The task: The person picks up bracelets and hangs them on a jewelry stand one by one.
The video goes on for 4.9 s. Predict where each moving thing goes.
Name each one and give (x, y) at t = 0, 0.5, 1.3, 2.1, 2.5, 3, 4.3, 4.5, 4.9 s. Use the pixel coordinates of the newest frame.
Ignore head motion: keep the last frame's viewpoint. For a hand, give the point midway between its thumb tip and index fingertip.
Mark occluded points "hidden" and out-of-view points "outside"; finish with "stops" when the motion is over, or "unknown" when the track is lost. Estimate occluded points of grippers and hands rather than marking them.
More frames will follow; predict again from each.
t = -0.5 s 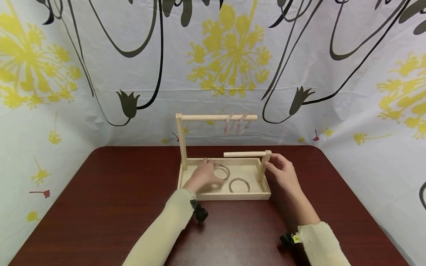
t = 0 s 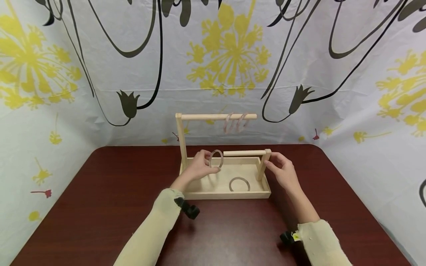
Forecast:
gray bangle bracelet: (216, 160) (220, 156) (234, 155) (237, 157) stops
gray bangle bracelet: (240, 185) (240, 185) (240, 185) (240, 185) (240, 185) (240, 185) (226, 182) (220, 176) (214, 167)
left hand: (220, 163) (224, 157) (238, 155) (240, 160) (238, 167) (240, 180) (229, 180) (224, 176) (216, 167)

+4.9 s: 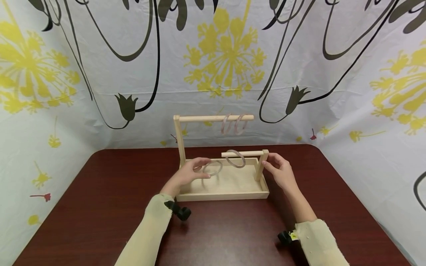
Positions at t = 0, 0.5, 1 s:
gray bangle bracelet: (212, 168) (210, 154) (222, 156)
left hand: (214, 168) (210, 156) (222, 158)

